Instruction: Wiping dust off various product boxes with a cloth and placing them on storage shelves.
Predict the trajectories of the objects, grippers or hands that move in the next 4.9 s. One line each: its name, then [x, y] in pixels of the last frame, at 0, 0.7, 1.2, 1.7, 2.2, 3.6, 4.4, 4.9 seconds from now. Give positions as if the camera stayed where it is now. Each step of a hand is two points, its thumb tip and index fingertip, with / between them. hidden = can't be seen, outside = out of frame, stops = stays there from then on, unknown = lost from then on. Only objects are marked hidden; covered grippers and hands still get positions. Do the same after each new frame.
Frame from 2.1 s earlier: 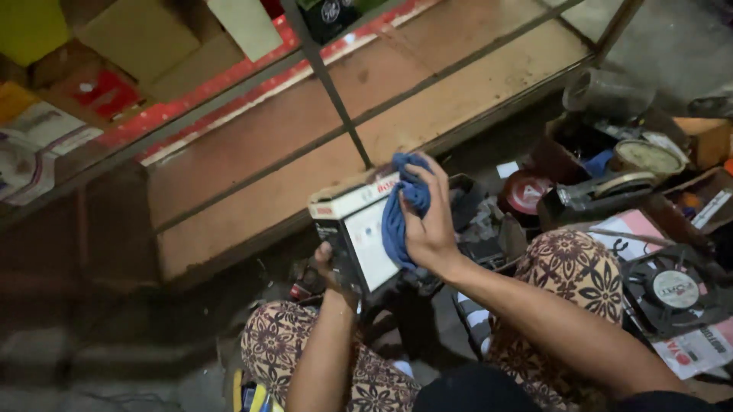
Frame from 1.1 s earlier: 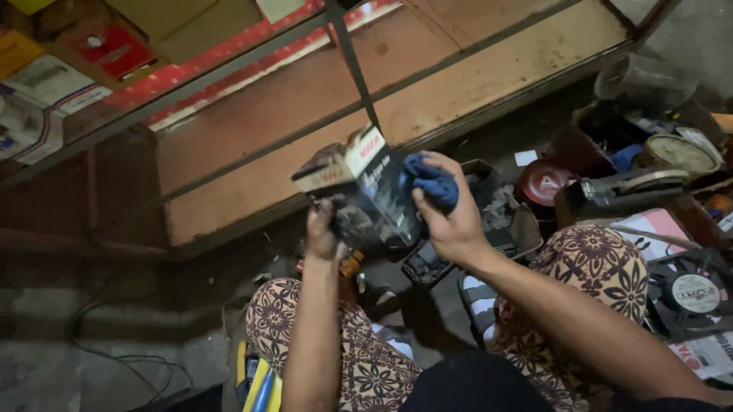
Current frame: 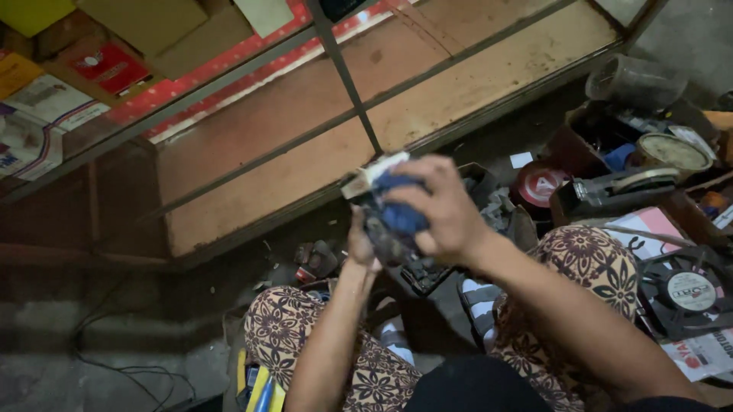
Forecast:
black and white Bosch box: [376, 208] [373, 196] [364, 198] [362, 182] [359, 175] [363, 207] [384, 211] [383, 212]
blue cloth: [400, 204] [384, 219] [385, 213] [388, 207] [387, 182] [389, 171] [401, 157] [405, 149]
left hand: [354, 200]/[379, 201] [347, 191]/[373, 196] [331, 195]/[361, 191] [331, 187]/[348, 182] [322, 184]/[326, 171] [344, 195]/[330, 187] [365, 204]/[341, 197] [363, 205]/[342, 191]
right hand: [410, 233]/[388, 195] [391, 250]/[373, 218] [382, 256]/[367, 211] [380, 227]/[371, 202] [379, 203]/[374, 184] [374, 194]/[369, 174] [388, 175]/[380, 146] [389, 168]/[382, 135]

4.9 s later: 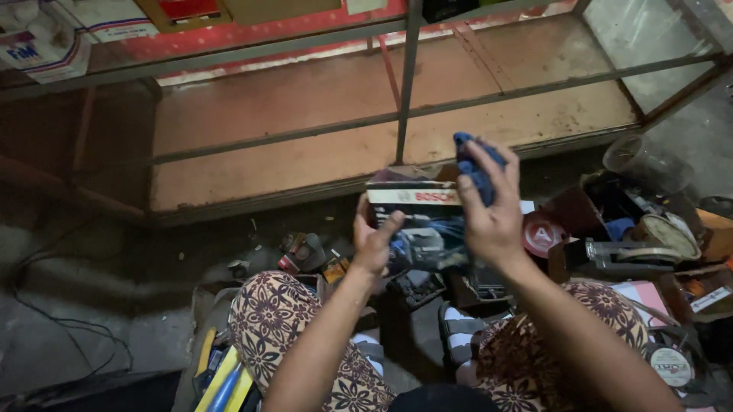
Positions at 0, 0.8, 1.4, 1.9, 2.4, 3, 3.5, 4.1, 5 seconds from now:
black and white Bosch box: [419, 223] [382, 192] [375, 183] [398, 180] [390, 204] [432, 212] [417, 210] [414, 230] [404, 228]
blue cloth: [476, 168] [445, 209] [445, 206] [470, 185] [456, 190] [418, 209] [414, 222] [459, 183] [460, 169]
left hand: [404, 210]/[380, 191] [363, 191]/[344, 182] [338, 190]/[349, 184] [330, 197]/[354, 167] [351, 214]/[386, 186] [380, 234]/[403, 230] [378, 225]/[403, 215] [394, 233]/[419, 223] [393, 217]/[411, 219]
right hand: [453, 182]/[457, 148] [426, 227]/[419, 211] [420, 225]/[417, 213] [443, 192]/[452, 168] [427, 209]/[433, 184] [411, 247]/[401, 218] [400, 261]/[393, 234] [442, 206]/[442, 177] [435, 201]/[433, 173]

